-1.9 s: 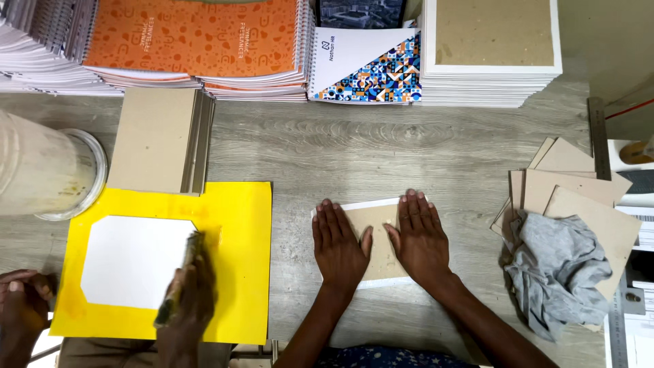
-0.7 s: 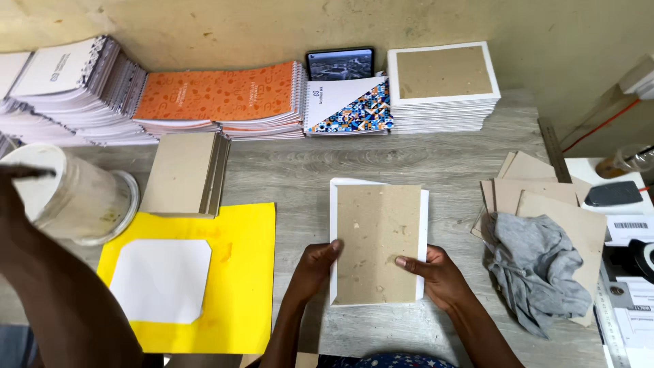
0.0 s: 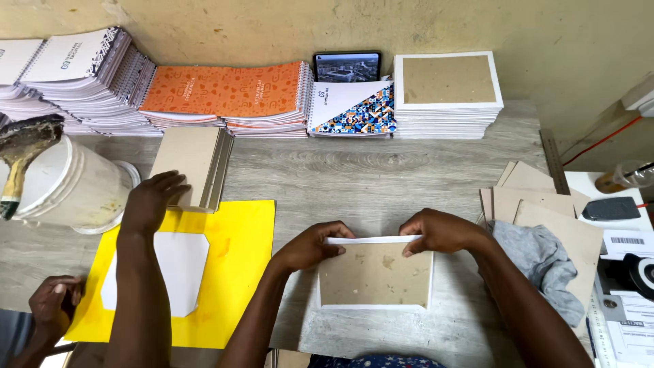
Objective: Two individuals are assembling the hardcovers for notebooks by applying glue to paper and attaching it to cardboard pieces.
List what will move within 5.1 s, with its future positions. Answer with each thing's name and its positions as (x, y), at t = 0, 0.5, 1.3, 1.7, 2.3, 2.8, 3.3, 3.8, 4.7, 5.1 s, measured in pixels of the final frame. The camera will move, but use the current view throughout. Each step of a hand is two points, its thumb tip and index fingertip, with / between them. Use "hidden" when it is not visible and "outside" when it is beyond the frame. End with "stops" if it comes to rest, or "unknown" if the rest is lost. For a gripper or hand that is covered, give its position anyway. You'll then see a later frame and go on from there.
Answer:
cardboard cover with white paper edges: (374, 273) (373, 274) (374, 253) (373, 259) (370, 257) (373, 257) (375, 258) (375, 261) (372, 261) (381, 259)
left hand: (345, 249)/(354, 237) (329, 249)/(329, 246) (346, 247)/(326, 231) (330, 245)/(319, 234) (316, 234)/(319, 231) (359, 243)/(353, 221) (359, 251)/(355, 232) (375, 254)/(371, 233) (370, 257)/(337, 236) (367, 253)/(336, 232)
right hand: (407, 258)/(402, 252) (408, 247)/(405, 240) (400, 234)/(403, 218) (401, 237)/(403, 217) (401, 237)/(403, 218) (401, 234)/(404, 217) (367, 249)/(371, 228) (378, 246)/(382, 218) (375, 249)/(385, 222) (388, 291)/(389, 277)

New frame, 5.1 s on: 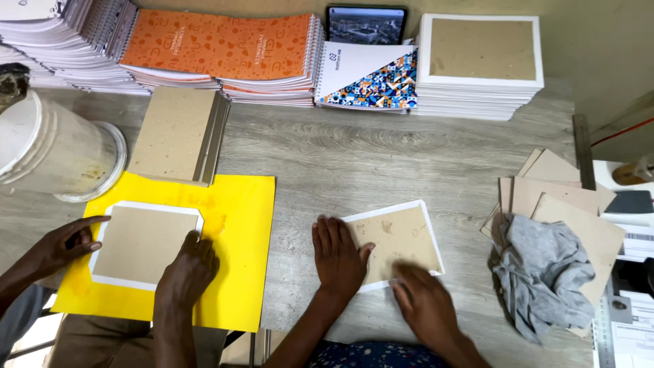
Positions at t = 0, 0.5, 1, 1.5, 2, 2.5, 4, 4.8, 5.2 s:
cardboard cover with white paper edges: (386, 248) (385, 258) (393, 243) (379, 270) (384, 281) (392, 282) (391, 292) (389, 286) (389, 286)
left hand: (372, 241)/(340, 217) (367, 227)/(362, 241) (363, 249)/(343, 254) (337, 230)/(333, 244) (410, 245)/(415, 236) (413, 241)/(417, 237) (406, 241)/(412, 243) (412, 227)/(397, 233) (402, 223)/(398, 233)
right hand: (392, 282)/(394, 267) (391, 297)/(403, 315) (425, 257)/(417, 253) (430, 244)/(418, 240) (418, 241)/(407, 251) (421, 240)/(418, 249) (417, 248)/(415, 249) (413, 235)/(414, 240) (411, 236)/(408, 237)

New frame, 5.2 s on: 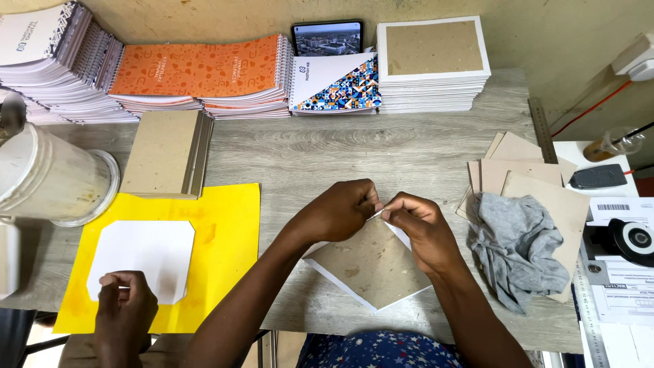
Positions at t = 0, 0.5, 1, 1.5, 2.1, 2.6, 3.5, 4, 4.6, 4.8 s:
cardboard cover with white paper edges: (368, 263) (373, 260) (378, 247) (348, 263) (343, 260) (325, 276) (306, 278) (309, 282) stops
left hand: (372, 203)/(371, 212) (376, 201)/(374, 212) (324, 233)/(336, 228) (298, 246)/(314, 242) (294, 244)/(309, 257) (312, 240)/(316, 255) (326, 237)/(326, 248) (331, 237)/(325, 254) (325, 232)/(322, 250) (325, 230)/(310, 252)
right hand: (383, 215)/(381, 216) (390, 210)/(385, 218) (415, 202)/(413, 210) (395, 206)/(381, 210) (383, 212)/(378, 221) (327, 239)/(326, 243) (334, 233)/(333, 237) (335, 230)/(337, 236) (324, 230)/(324, 231) (325, 230)/(330, 233)

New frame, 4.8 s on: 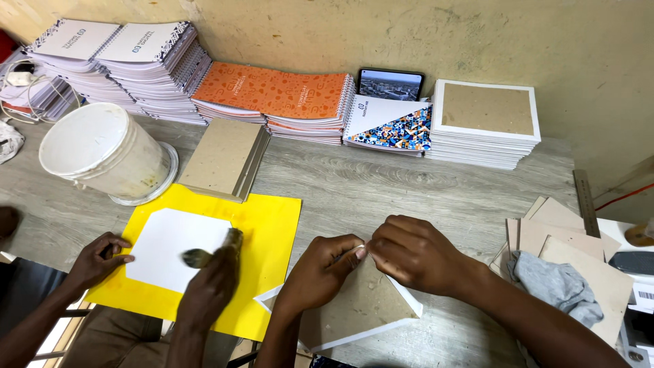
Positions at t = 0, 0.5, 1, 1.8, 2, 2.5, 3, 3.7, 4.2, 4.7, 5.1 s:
cardboard cover with white paper edges: (345, 297) (353, 285) (360, 279) (372, 280) (372, 276) (372, 283) (373, 290) (373, 289) (371, 290) (370, 292) (385, 277)
left hand: (367, 248)/(349, 266) (339, 230)/(335, 251) (314, 230)/(330, 235) (330, 228)/(338, 229) (329, 227)/(337, 231) (343, 245)/(338, 239) (370, 260)/(369, 239) (379, 260)/(382, 236) (379, 261)/(380, 237) (389, 244)/(376, 233) (396, 225)/(386, 225)
right hand: (369, 247)/(373, 250) (395, 235)/(387, 219) (413, 235)/(402, 240) (396, 223)/(392, 224) (395, 222)/(392, 222) (394, 237)/(390, 235) (385, 258)/(391, 243) (387, 255)/(391, 247) (525, 289)/(529, 272) (388, 294)/(403, 266) (407, 241)/(399, 230)

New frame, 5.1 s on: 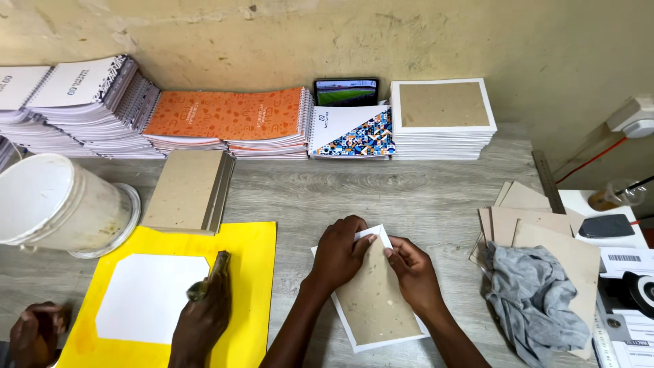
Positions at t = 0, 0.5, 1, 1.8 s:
left hand: (372, 236)/(363, 237) (358, 237)/(359, 239) (367, 249)/(373, 244) (369, 243)/(369, 250)
right hand: (386, 250)/(377, 239) (382, 255)/(371, 251) (387, 257)/(374, 253) (383, 254)/(376, 248)

